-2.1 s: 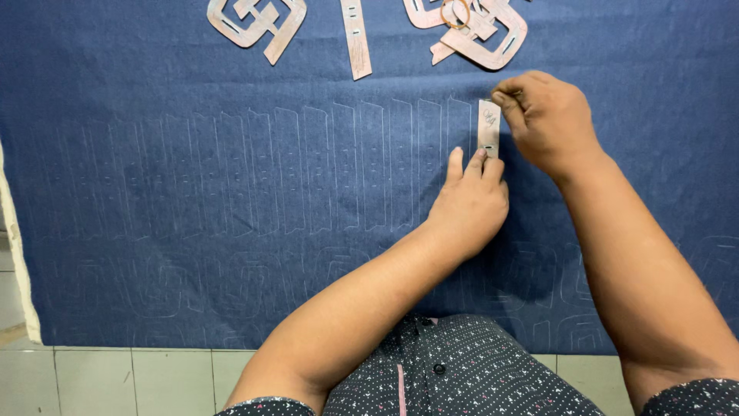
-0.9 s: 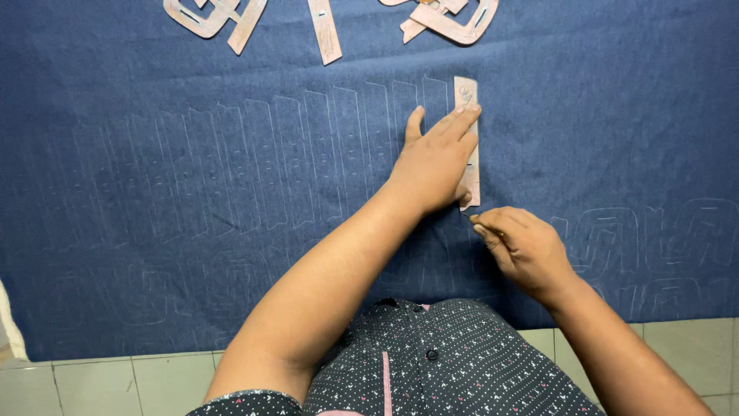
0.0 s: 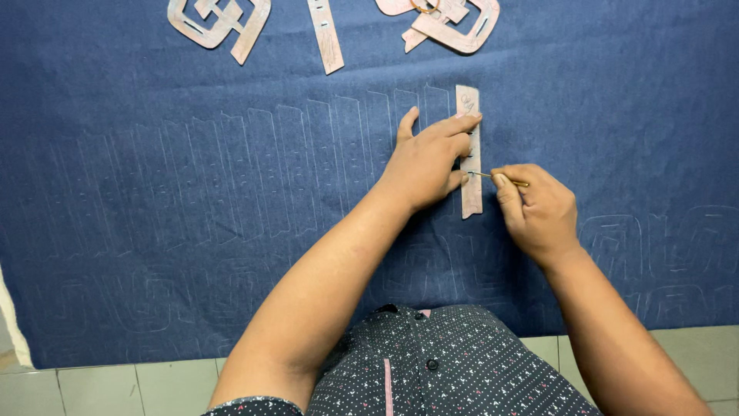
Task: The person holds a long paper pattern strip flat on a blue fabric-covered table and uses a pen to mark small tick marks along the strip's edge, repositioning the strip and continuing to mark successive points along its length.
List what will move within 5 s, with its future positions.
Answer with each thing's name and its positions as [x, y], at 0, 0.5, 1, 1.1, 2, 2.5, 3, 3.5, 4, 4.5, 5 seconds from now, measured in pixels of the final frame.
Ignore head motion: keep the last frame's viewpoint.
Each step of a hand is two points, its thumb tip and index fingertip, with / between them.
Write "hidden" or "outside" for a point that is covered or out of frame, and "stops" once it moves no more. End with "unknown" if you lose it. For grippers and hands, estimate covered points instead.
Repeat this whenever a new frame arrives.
long pink paper pattern strip: [470, 151] [470, 152] [470, 152] [470, 152] [469, 154] [469, 154] [469, 154] [469, 154] [469, 154] [497, 153] [500, 152]
thin gold marking pen: [501, 178] [498, 162] [497, 151] [501, 140] [624, 289] [627, 293] [622, 292] [640, 294] [637, 292] [610, 257] hidden
left hand: [463, 177]/[463, 161] [462, 180]/[460, 160] [462, 180]/[456, 160] [462, 180]/[456, 160] [323, 273]/[302, 239] [304, 282]/[280, 250] [309, 279]/[285, 249] [318, 279]/[293, 248] [374, 255]/[355, 228] [492, 210]/[500, 163] [494, 197]/[505, 162]
right hand: [500, 177]/[500, 173] [496, 163]/[495, 158] [496, 147]/[494, 142] [497, 139]/[495, 135] [610, 288]/[623, 274] [612, 294]/[625, 282] [615, 292]/[624, 279] [630, 292]/[639, 279] [629, 290]/[636, 279] [599, 256]/[603, 250] [529, 220]/[533, 179]

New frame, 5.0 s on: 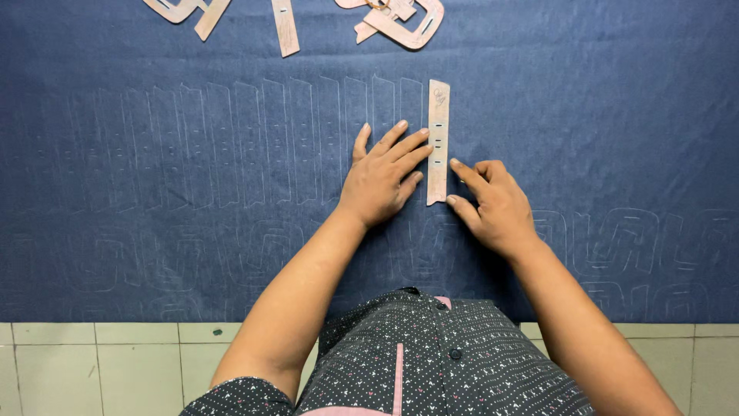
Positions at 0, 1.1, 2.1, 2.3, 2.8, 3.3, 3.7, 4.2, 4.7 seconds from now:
thin gold marking pen: hidden hidden hidden hidden [463, 148] [456, 122] [451, 101] [444, 75] [454, 189]
left hand: [421, 179]/[430, 146] [427, 189]/[431, 144] [430, 192]/[429, 144] [432, 194]/[429, 143] [431, 178]/[431, 144] [454, 192]/[440, 183] [451, 182]/[441, 163] [448, 161]/[441, 146] [433, 174]/[438, 146]
right hand: [450, 201]/[455, 163] [446, 202]/[450, 164] [445, 200]/[449, 163] [445, 199]/[449, 163] [461, 156]/[460, 144] [424, 130]/[427, 130] [423, 103]/[430, 103] [444, 71]/[451, 72] [456, 192]/[456, 187]

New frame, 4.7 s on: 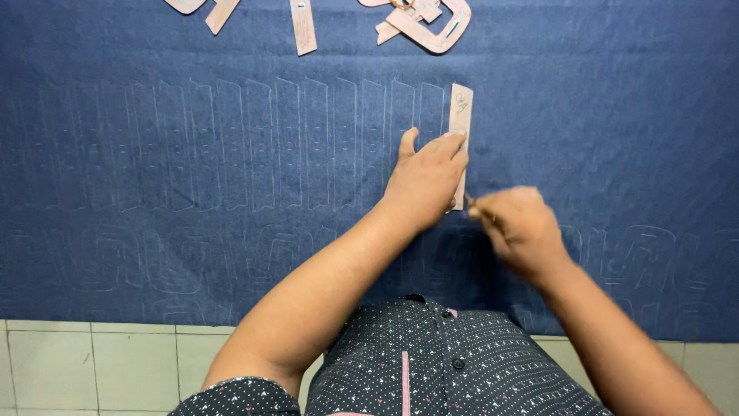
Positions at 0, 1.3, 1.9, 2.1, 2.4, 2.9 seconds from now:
thin gold marking pen: [477, 207] [489, 170] [487, 161] [489, 157] [490, 148] hidden
left hand: [454, 188]/[462, 159] [450, 165]/[460, 155] [448, 169]/[450, 157] stops
right hand: [479, 210]/[480, 205] [480, 170]/[479, 167] [481, 160]/[480, 156] [483, 156]/[482, 151] [487, 145]/[485, 141] [484, 125]/[487, 97]

